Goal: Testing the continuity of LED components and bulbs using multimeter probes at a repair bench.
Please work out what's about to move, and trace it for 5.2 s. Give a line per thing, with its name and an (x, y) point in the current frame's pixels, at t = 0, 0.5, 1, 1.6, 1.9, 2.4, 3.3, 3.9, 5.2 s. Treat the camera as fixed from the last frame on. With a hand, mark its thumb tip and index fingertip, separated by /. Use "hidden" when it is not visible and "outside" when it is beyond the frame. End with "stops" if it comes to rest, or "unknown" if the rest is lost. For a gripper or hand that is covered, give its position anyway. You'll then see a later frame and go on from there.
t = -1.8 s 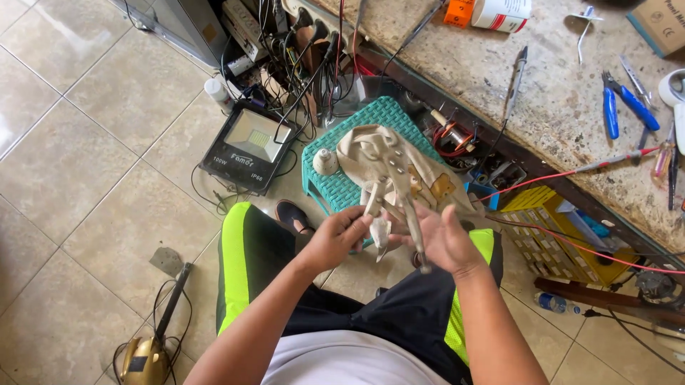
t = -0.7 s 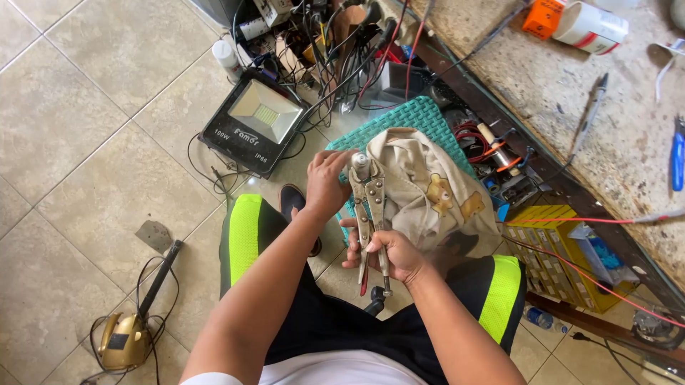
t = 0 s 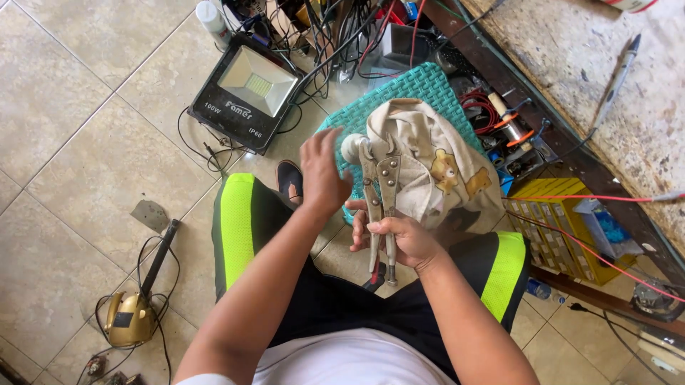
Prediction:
metal locking pliers: (381, 205) (418, 227) (454, 234) (453, 209) (443, 199) (431, 179) (424, 178) (433, 182) (432, 182)
left hand: (346, 173)/(339, 130) (424, 273)/(403, 198) (447, 216)/(445, 203) (482, 227)/(479, 210) (437, 204)/(450, 198) (427, 187)/(436, 183) (428, 188)/(429, 178) (429, 186)/(433, 184) (436, 193)/(436, 181)
right hand: (372, 230)/(345, 206) (408, 215)/(390, 231) (463, 207)/(457, 245) (490, 228)/(470, 231) (483, 235)/(484, 223) (466, 214)/(468, 207) (467, 209)/(455, 212) (478, 213)/(456, 216) (472, 204)/(460, 220)

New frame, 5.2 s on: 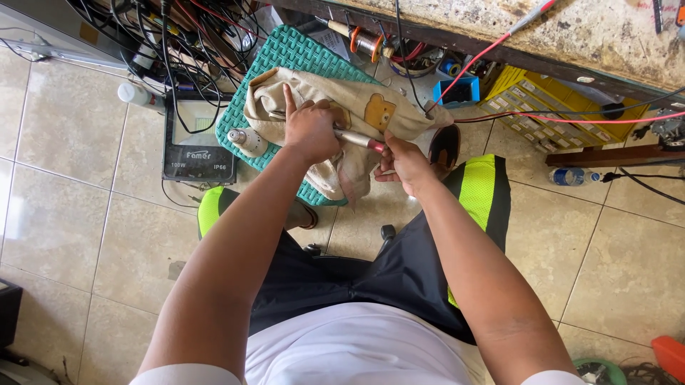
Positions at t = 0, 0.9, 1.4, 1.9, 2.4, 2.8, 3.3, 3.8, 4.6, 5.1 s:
metal locking pliers: (336, 132) (335, 133) (327, 197) (277, 193) (261, 179) (253, 179) (268, 177) (274, 175) (291, 181) (365, 157)
left hand: (345, 140)/(343, 129) (341, 143)/(342, 130) (347, 243)/(361, 212) (255, 183)/(213, 146) (267, 155)/(251, 128) (264, 154)/(250, 128) (265, 153)/(250, 127) (263, 151)/(248, 126) (268, 145)/(254, 128) (244, 128)/(243, 114)
right hand: (385, 132)/(384, 153) (392, 124)/(384, 156) (338, 185)/(326, 201) (289, 205)/(262, 189) (262, 185)/(246, 185) (254, 179)/(245, 195) (263, 183)/(267, 198) (272, 181)/(278, 199) (287, 221)/(301, 212) (367, 176)/(354, 176)

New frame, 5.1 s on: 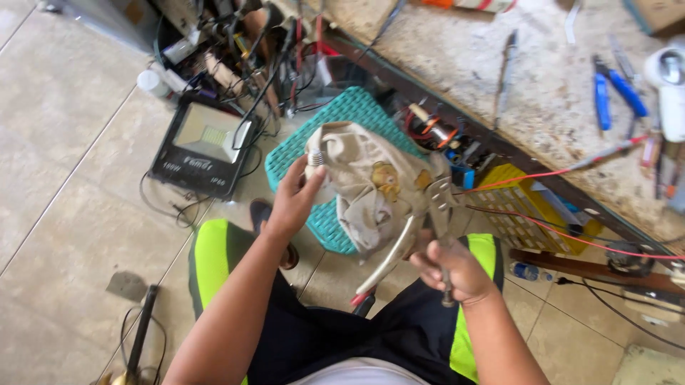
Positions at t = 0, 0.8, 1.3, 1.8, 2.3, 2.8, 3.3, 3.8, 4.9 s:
metal locking pliers: (430, 227) (464, 226) (414, 224) (451, 185) (408, 178) (381, 193) (384, 224) (367, 243) (353, 253)
white LED bulb: (316, 171) (362, 220) (346, 202) (343, 212) (351, 239) (354, 233) (333, 200) hidden hidden
left hand: (325, 170)/(318, 154) (364, 239)/(374, 208) (361, 217)/(368, 202) (344, 232)/(344, 194) (347, 257)/(374, 187) (371, 256)/(369, 213) (352, 212)/(343, 178) (345, 198)/(340, 174) (354, 209)/(342, 184)
right hand: (430, 245)/(413, 240) (470, 250)/(438, 224) (415, 241)/(391, 221) (450, 213)/(431, 196) (418, 205)/(399, 200) (384, 229)/(366, 218) (388, 265)/(374, 242) (371, 292)/(347, 232) (363, 287)/(336, 244)

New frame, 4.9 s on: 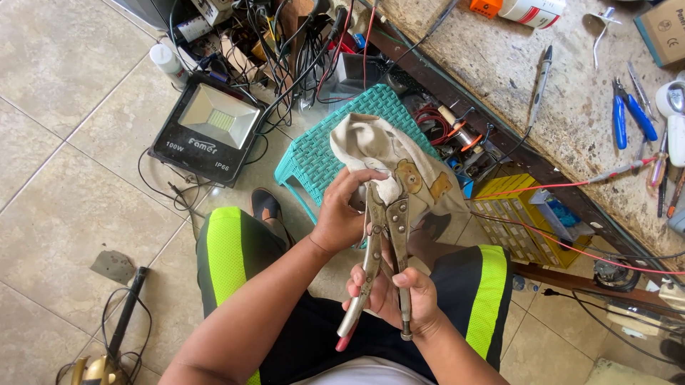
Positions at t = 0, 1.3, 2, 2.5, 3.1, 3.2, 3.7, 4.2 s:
metal locking pliers: (386, 246) (439, 217) (424, 215) (434, 196) (430, 202) (430, 204) (433, 213) (434, 212)
white LED bulb: hidden (376, 189) (392, 180) (403, 164) hidden hidden hidden hidden
beige cloth with bear print: (394, 166) (382, 169) (383, 162) (400, 163) (407, 165) (405, 168) (390, 159) (382, 157)
left hand: (390, 203)/(383, 177) (390, 196)/(392, 164) (395, 197)/(390, 169) (404, 183)/(401, 153) (386, 173)/(385, 166) (386, 176)/(386, 170) (396, 204)/(388, 194) (396, 202)/(389, 191)
right hand: (395, 279)/(368, 236) (435, 249)/(435, 194) (422, 243)/(416, 227) (438, 217)/(426, 216) (427, 215)/(423, 209) (425, 215)/(421, 210) (427, 221)/(427, 227) (426, 225)/(430, 242)

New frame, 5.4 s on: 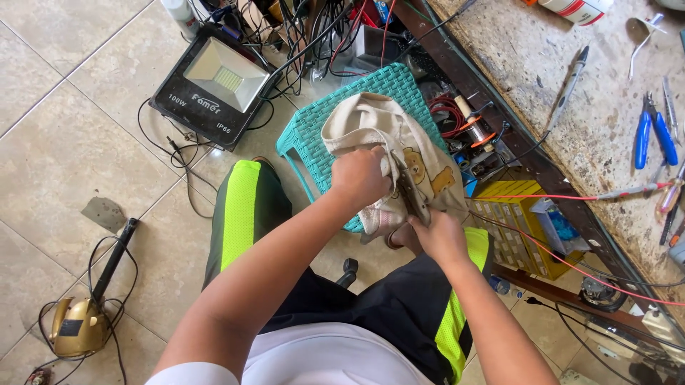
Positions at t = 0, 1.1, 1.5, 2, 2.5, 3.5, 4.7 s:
metal locking pliers: (411, 200) (456, 209) (417, 209) (407, 185) (418, 224) (426, 215) (429, 225)
left hand: (386, 183)/(377, 164) (366, 169)/(345, 135) (426, 199)/(418, 194) (433, 210)/(429, 174) (437, 252)/(420, 238) (439, 230)/(431, 205) (438, 244)/(428, 218)
right hand: (414, 217)/(424, 221) (451, 259)/(438, 208) (437, 242)/(417, 226) (477, 249)/(450, 253) (477, 241)/(478, 259) (483, 208)/(485, 231) (487, 213)/(435, 209)

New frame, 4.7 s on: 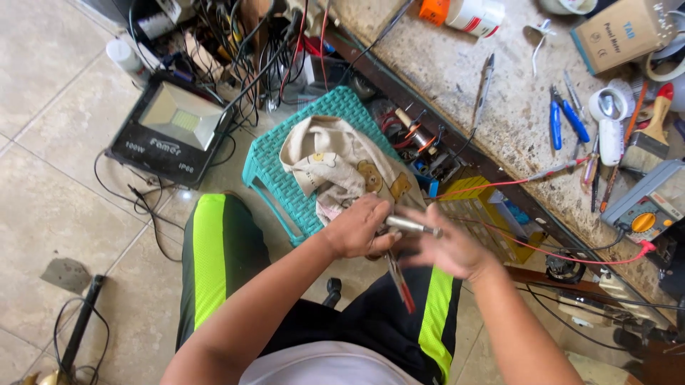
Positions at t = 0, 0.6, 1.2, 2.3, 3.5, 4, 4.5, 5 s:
metal locking pliers: (387, 227) (410, 233) (380, 213) (366, 211) (366, 223) (368, 226) (374, 232) (380, 238)
white LED bulb: (307, 176) (316, 166) (310, 167) (319, 175) hidden hidden hidden hidden
left hand: (398, 242)/(386, 220) (321, 194)/(322, 160) (316, 182)/(320, 152) (330, 192)/(330, 141) (341, 215)/(326, 200) (342, 215)/(329, 200) (340, 212)/(336, 205) (348, 224)/(349, 219)
right hand: (430, 205)/(389, 211) (425, 285)/(393, 247) (388, 251)/(369, 219) (378, 260)/(357, 215) (352, 241)/(348, 234) (352, 242)/(347, 242) (361, 240)/(351, 239) (358, 231)/(365, 249)

